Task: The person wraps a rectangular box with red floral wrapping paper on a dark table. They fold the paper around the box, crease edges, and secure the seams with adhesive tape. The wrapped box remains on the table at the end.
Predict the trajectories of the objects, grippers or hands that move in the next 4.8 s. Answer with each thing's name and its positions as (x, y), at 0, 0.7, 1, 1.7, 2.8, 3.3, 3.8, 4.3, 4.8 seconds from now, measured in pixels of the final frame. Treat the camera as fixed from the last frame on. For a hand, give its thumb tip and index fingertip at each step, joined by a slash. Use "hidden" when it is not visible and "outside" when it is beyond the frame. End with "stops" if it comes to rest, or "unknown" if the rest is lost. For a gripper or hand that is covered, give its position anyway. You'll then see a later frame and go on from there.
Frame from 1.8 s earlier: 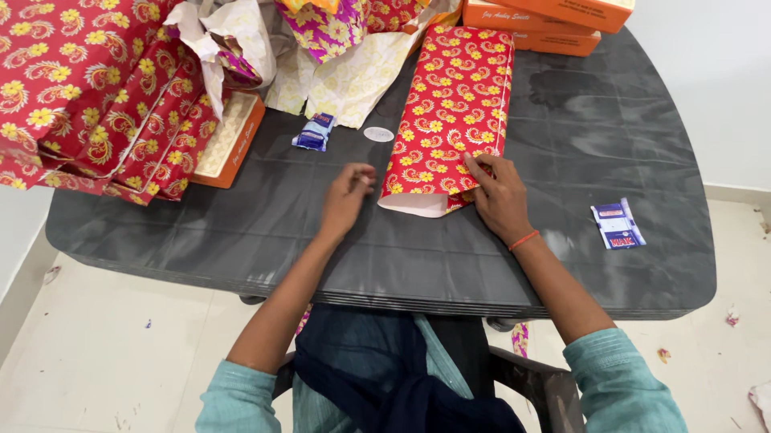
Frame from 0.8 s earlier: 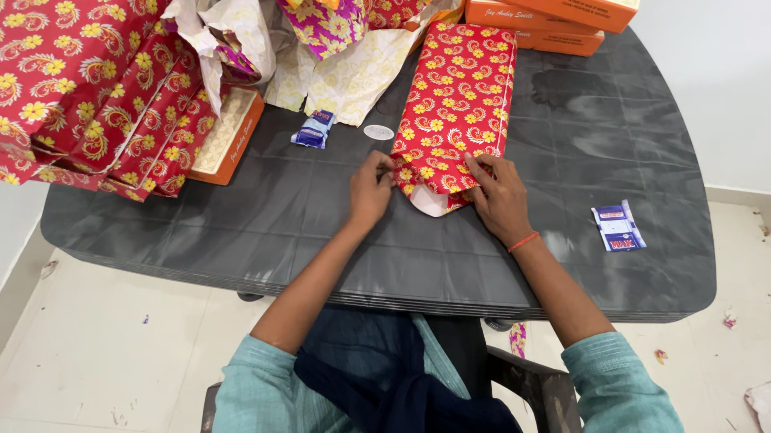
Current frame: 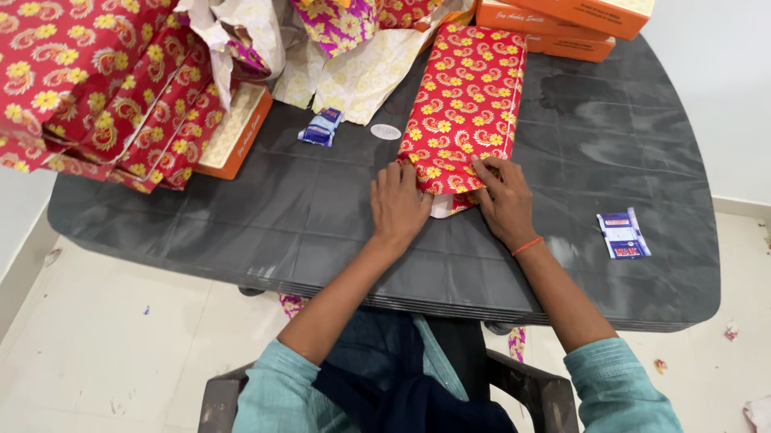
left hand: (431, 188)/(411, 174) (425, 177)/(419, 173) (431, 174)/(424, 164) (400, 166)/(398, 153) (396, 154)/(394, 147) (398, 159)/(400, 147) (408, 175)/(417, 147) (414, 171)/(419, 147) (416, 167)/(427, 146)

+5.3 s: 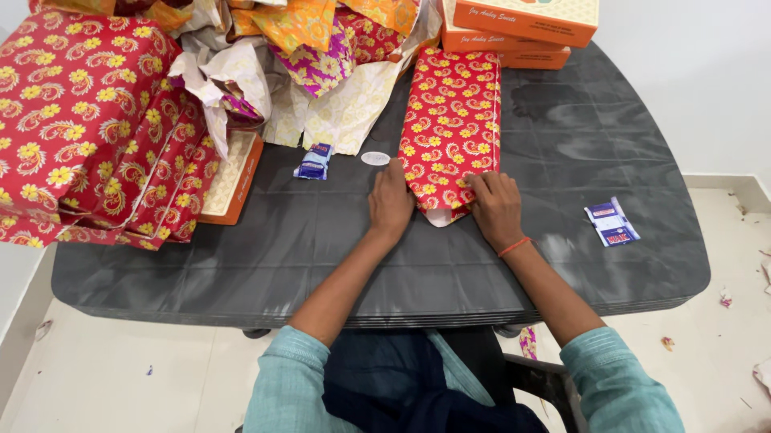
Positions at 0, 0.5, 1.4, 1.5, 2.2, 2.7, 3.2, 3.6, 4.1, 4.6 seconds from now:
left hand: (410, 183)/(399, 169) (408, 187)/(393, 184) (409, 201)/(412, 194) (410, 202)/(412, 197) (407, 218)/(420, 207) (407, 218)/(420, 206) (398, 215)/(404, 220) (396, 168)/(411, 189) (414, 192)/(413, 191) (416, 204)/(413, 192)
right hand: (473, 194)/(467, 179) (469, 199)/(468, 177) (488, 208)/(477, 201) (487, 208)/(477, 201) (486, 211)/(476, 202) (495, 201)/(488, 197) (497, 182)/(495, 169) (493, 182)/(491, 176) (465, 194)/(491, 176) (464, 201)/(489, 176)

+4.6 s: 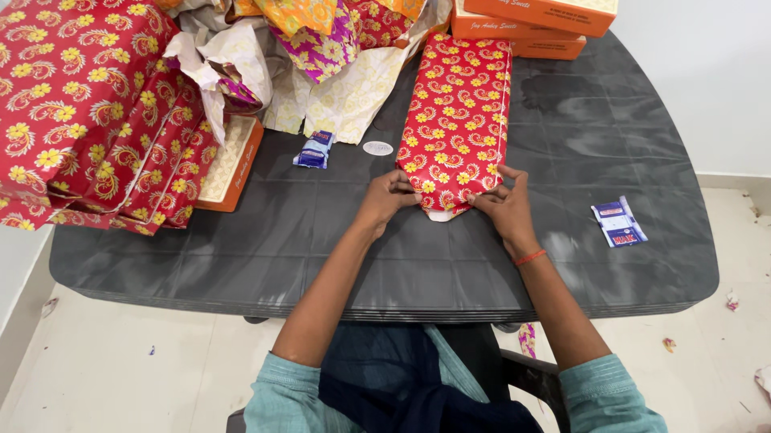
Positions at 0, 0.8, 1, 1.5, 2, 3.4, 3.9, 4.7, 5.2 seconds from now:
left hand: (421, 197)/(419, 184) (424, 199)/(421, 187) (423, 197)/(421, 186) (421, 189)/(421, 186) (427, 184)/(422, 186) (422, 181)/(421, 182) (423, 183)/(416, 177) (425, 182)/(404, 169) (437, 192)/(450, 181)

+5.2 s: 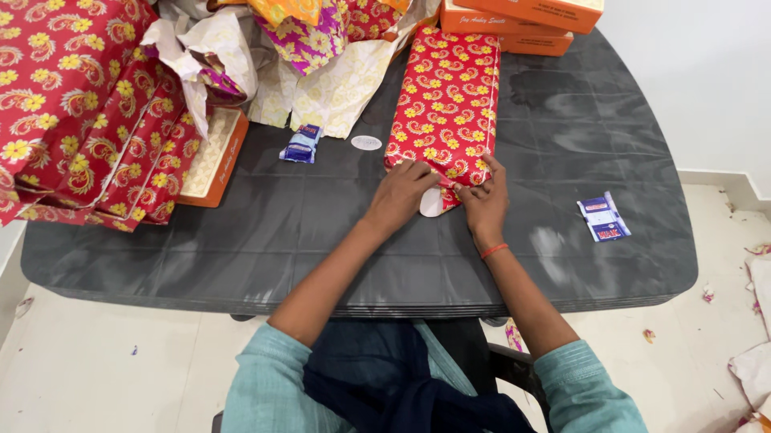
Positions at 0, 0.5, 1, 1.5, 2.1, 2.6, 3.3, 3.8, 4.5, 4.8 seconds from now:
left hand: (424, 188)/(437, 176) (422, 193)/(437, 179) (424, 191)/(436, 179) (432, 185)/(435, 153) (403, 172)/(417, 153) (437, 185)/(443, 162) (435, 179)/(439, 156) (436, 172)/(433, 155) (413, 177)/(425, 148) (408, 174)/(419, 146)
right hand: (457, 187)/(484, 156) (463, 193)/(494, 159) (463, 187)/(470, 168) (460, 187)/(458, 160) (461, 184)/(464, 162) (462, 186)/(463, 160) (455, 185)/(451, 159) stops

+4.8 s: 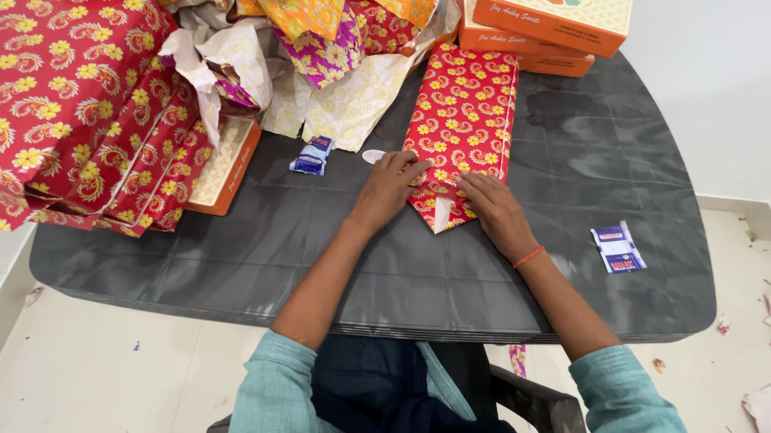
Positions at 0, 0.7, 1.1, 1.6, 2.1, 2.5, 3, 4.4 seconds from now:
left hand: (415, 191)/(428, 163) (405, 191)/(415, 162) (405, 179)/(410, 163) (394, 174)/(397, 179) (405, 175)/(400, 175) stops

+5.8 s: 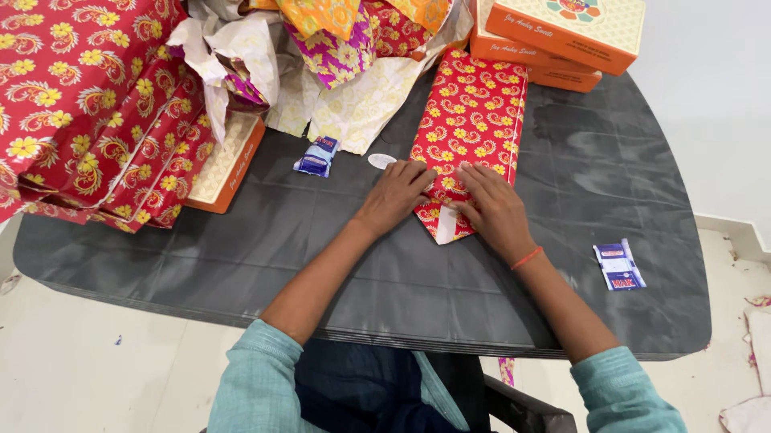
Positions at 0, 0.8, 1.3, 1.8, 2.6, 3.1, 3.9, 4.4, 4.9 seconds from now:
left hand: (428, 203)/(436, 173) (405, 191)/(405, 158) (416, 189)/(413, 169) (420, 194)/(413, 171) (437, 203)/(443, 175) stops
right hand: (454, 205)/(460, 170) (439, 204)/(441, 171) (438, 205)/(442, 170) (442, 196)/(444, 171) (449, 203)/(451, 179) (510, 230)/(510, 225) (507, 218)/(504, 218) (485, 220)/(499, 183) (466, 214)/(468, 177)

